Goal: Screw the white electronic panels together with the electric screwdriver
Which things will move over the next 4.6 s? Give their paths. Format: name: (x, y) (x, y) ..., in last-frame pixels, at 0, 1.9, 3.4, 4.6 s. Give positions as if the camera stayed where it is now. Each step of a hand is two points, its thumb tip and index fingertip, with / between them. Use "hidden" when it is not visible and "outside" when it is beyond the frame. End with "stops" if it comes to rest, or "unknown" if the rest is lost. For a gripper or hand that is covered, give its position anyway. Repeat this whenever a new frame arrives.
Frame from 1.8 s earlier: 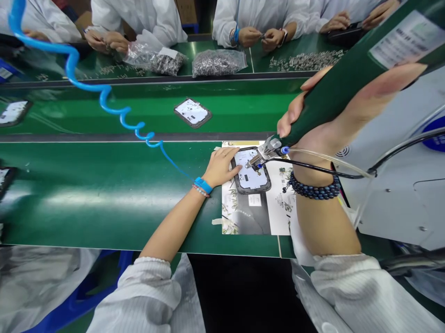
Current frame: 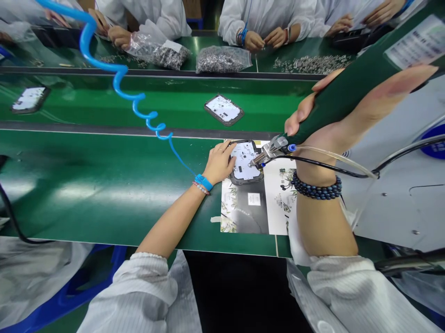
green electric screwdriver: (351, 91) (361, 98) (351, 92) hidden

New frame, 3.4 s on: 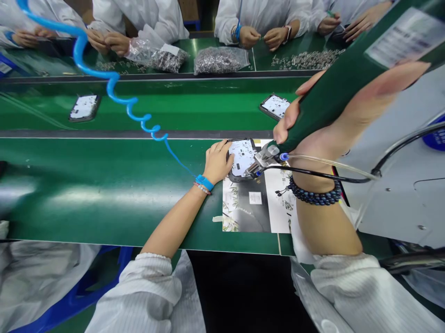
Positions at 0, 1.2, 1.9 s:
green electric screwdriver: (342, 87) hidden outside
white electronic panel with black frame: (243, 159) (244, 165) (209, 120)
left hand: (232, 155)/(231, 143) (233, 160)/(232, 141) (196, 136)/(194, 129)

